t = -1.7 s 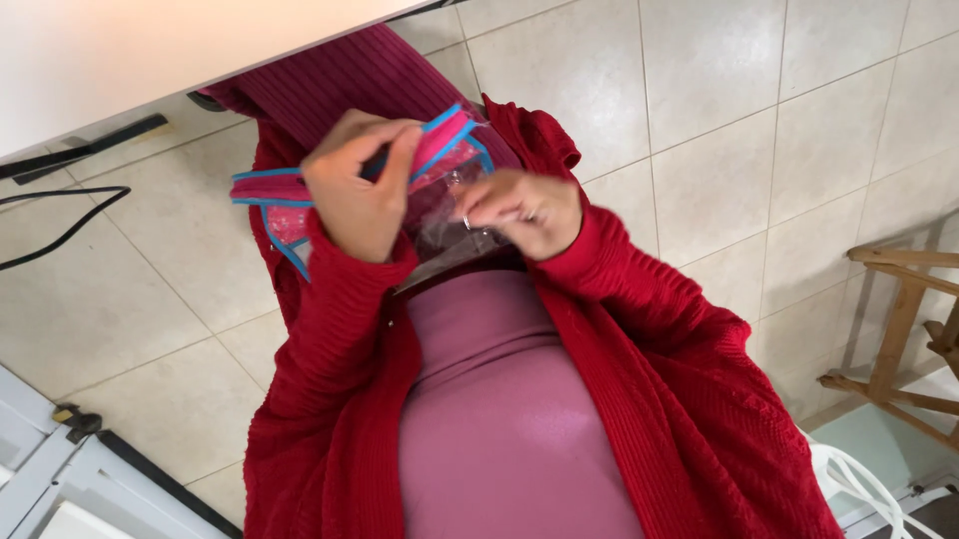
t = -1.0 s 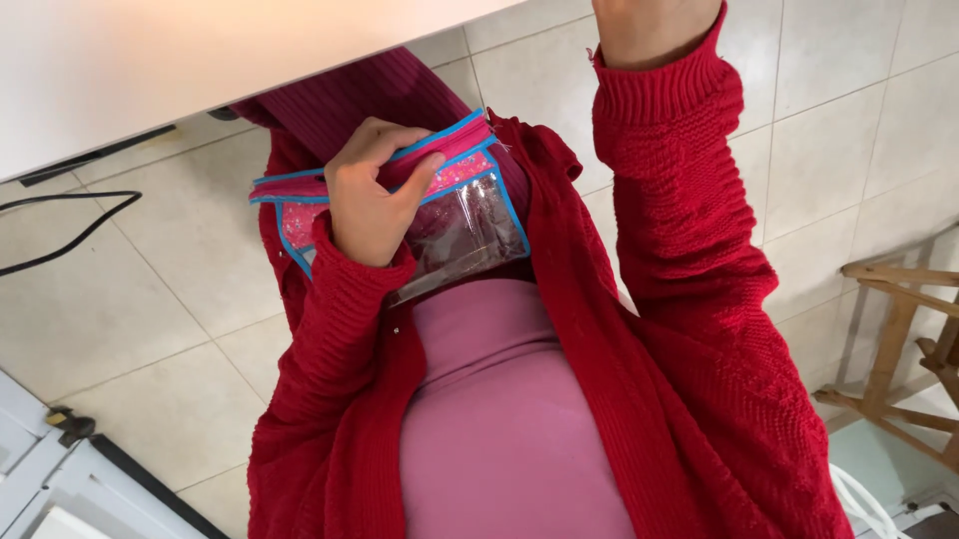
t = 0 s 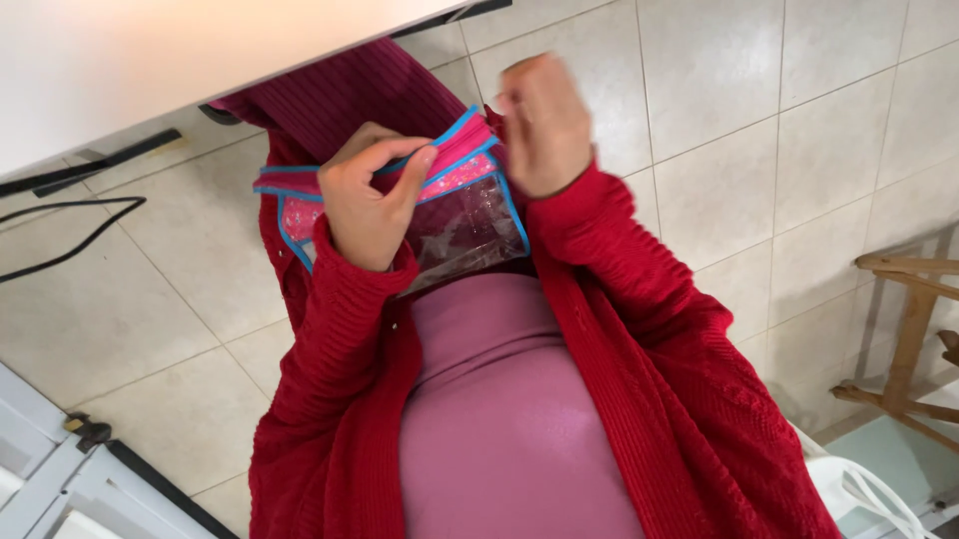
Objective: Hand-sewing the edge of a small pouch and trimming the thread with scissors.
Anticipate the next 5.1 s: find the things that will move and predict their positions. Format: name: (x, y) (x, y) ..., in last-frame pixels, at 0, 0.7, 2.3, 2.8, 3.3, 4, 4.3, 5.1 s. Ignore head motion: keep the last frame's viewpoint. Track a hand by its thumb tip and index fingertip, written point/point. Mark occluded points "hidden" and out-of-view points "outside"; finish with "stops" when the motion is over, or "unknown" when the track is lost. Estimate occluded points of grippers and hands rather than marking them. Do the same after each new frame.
small gold-handled scissors: hidden hidden hidden hidden hidden hidden (549, 119) (483, 96)
left hand: (432, 142)/(431, 148) (440, 150)/(440, 154) (413, 101)/(409, 89) (389, 88)/(427, 76) (417, 77)/(401, 89) (417, 81)/(412, 100) (416, 81)/(418, 90) (415, 79)/(413, 99)
right hand: (502, 100)/(496, 110) (471, 120)/(479, 108) unknown

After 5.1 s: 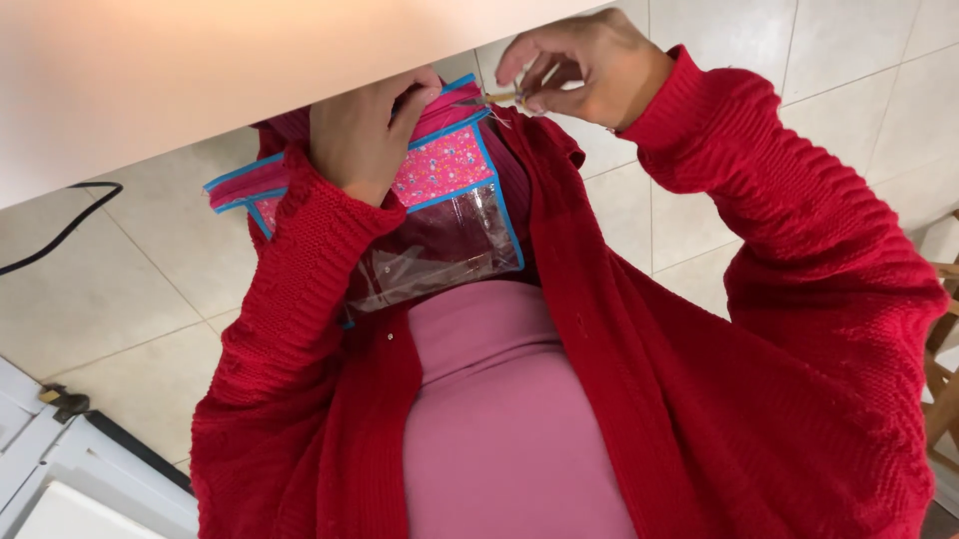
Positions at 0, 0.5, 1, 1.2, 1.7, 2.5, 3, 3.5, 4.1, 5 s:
pink and clear zipper pouch with blue trim: (408, 202) (406, 200) (409, 200) (408, 200) (407, 200) (403, 196) (403, 196) (403, 196) (417, 195) (471, 186)
small gold-handled scissors: (502, 99) (483, 82) (479, 79) (476, 78) (473, 76) (521, 113) hidden hidden hidden outside
left hand: (430, 77)/(426, 98) (433, 75)/(434, 88) (432, 73)/(431, 91) (431, 74)/(432, 92) (431, 73)/(430, 89) (431, 138)/(435, 147) outside (149, 218)/(164, 197) (274, 243)/(253, 226) (338, 255)/(330, 243)
right hand: (525, 103)/(506, 87) (517, 86)/(491, 67) (514, 64)/(486, 63) (517, 57)/(481, 59) (505, 60)/(478, 60) (582, 105)/(549, 97) unknown

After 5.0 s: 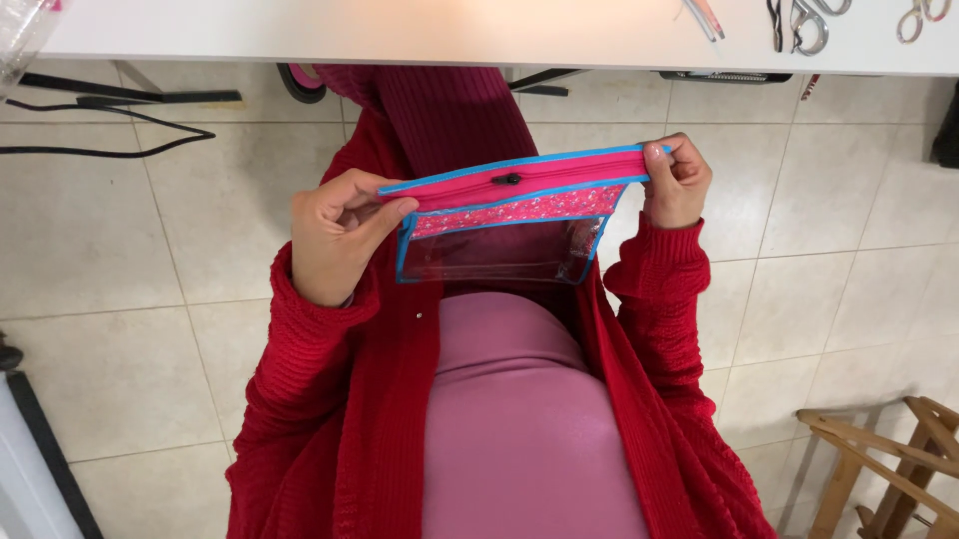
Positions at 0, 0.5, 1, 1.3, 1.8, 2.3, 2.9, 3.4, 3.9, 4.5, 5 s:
pink and clear zipper pouch with blue trim: (509, 214) (503, 206) (499, 195) (494, 203) (474, 209) (498, 223) (457, 198) (451, 183) (490, 231) (499, 206) (543, 263)
left hand: (410, 203)/(407, 191) (382, 200)/(375, 187) (393, 227)/(363, 167) (409, 227)/(388, 195) (369, 199)/(373, 191) (379, 213)/(382, 221) (353, 172)/(353, 164) (350, 129)/(352, 119) (387, 351)/(413, 309) (493, 260)/(513, 221) (569, 304)/(595, 281)
right hand: (656, 145)/(655, 155) (676, 166)/(674, 176) (676, 182)/(670, 187) (678, 185)/(671, 195) (629, 208)/(644, 186) (687, 206)/(688, 229) (605, 146)/(603, 166) (558, 110)/(562, 91) (602, 186)/(664, 136) (630, 138)/(730, 71) (526, 397)/(552, 404)

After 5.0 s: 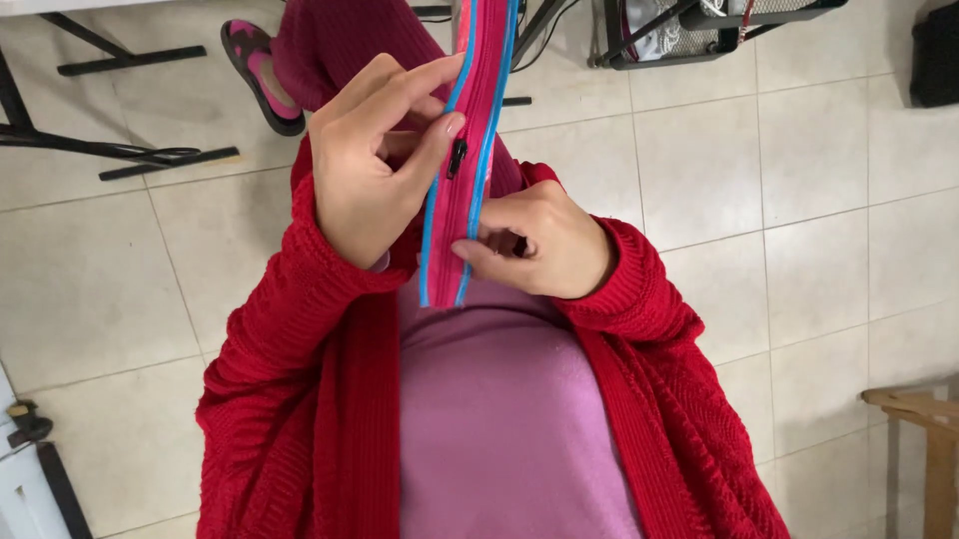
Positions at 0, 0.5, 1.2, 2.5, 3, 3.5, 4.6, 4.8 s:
pink and clear zipper pouch with blue trim: (468, 147) (476, 153) (488, 196) (547, 100) (476, 125) (438, 109) (420, 98) (420, 98)
left hand: (453, 107)/(458, 60) (465, 114)/(466, 70) (517, 155)/(527, 144) (483, 180)/(473, 128) (382, 100)/(391, 98) (354, 101)/(366, 95) (342, 121)/(343, 111) (340, 118)/(342, 109)
right hand: (455, 245)/(486, 255) (463, 249)/(489, 261) (563, 199)/(511, 153) (498, 154)/(488, 166) outside outside (368, 90)/(361, 92) (359, 88)/(352, 94)

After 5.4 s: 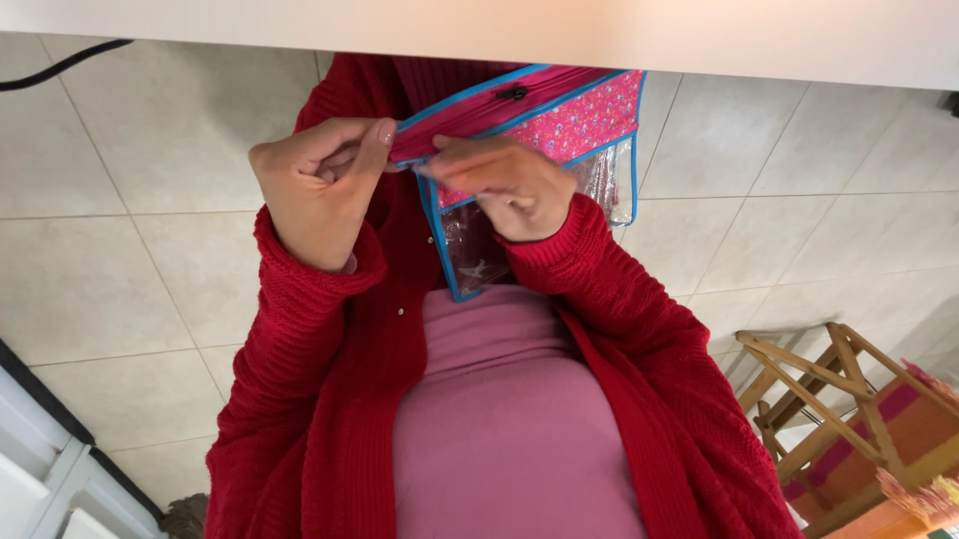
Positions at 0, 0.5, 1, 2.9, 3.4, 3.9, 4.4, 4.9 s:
pink and clear zipper pouch with blue trim: (532, 153) (532, 153) (532, 153) (554, 160) (526, 176) (512, 175) stops
small gold-handled scissors: hidden hidden hidden hidden (463, 109) (432, 116) stops
pink metal tweezers: (442, 177) (461, 164) (479, 164) hidden hidden hidden hidden hidden
left hand: (380, 125)/(390, 132) (384, 128)/(396, 137) (384, 131)/(398, 137) (385, 90)/(392, 94) (370, 97)/(380, 107) (375, 99)/(385, 107) stops
right hand: (478, 180)/(452, 182) (473, 163)/(458, 170) (465, 161)/(464, 160) unknown

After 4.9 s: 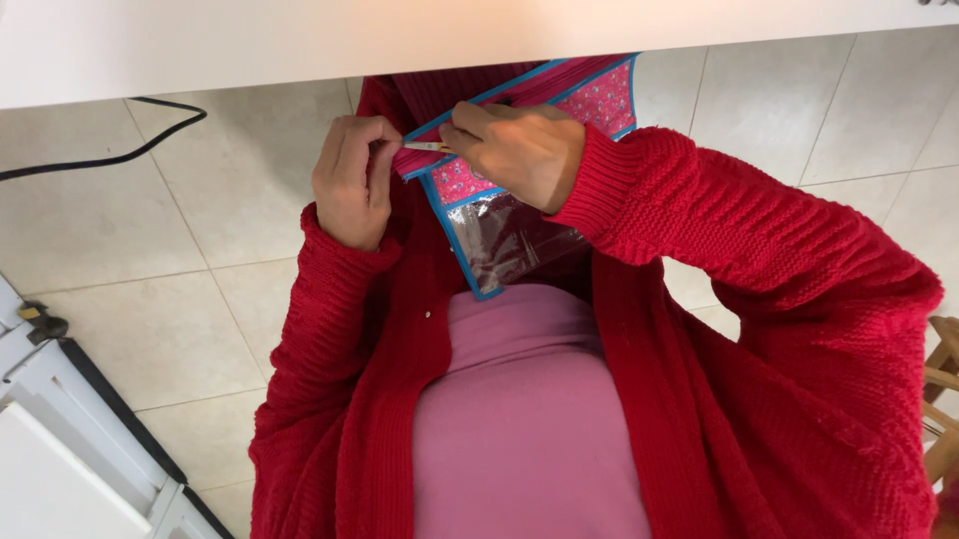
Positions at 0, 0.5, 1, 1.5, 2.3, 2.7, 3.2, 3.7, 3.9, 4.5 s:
pink and clear zipper pouch with blue trim: (502, 183) (512, 179) (555, 173) (555, 173) (496, 155) (505, 155) (509, 155) (513, 155) (513, 157) (503, 155)
small gold-handled scissors: (435, 147) (434, 138) (573, 127) (803, 109) (589, 125) (561, 182) (558, 165) (564, 201) (599, 177) (513, 174)
left hand: (382, 139)/(395, 145) (376, 124)/(383, 128) (361, 125)/(374, 134) unknown
right hand: (468, 141)/(458, 132) (471, 157)/(457, 131) (634, 167)/(634, 131) (788, 122)/(827, 80) (575, 70)/(567, 66) (551, 130)/(545, 131) (551, 111)/(542, 111) (574, 144)/(561, 157) (571, 159)/(572, 147) (512, 200)/(497, 161)

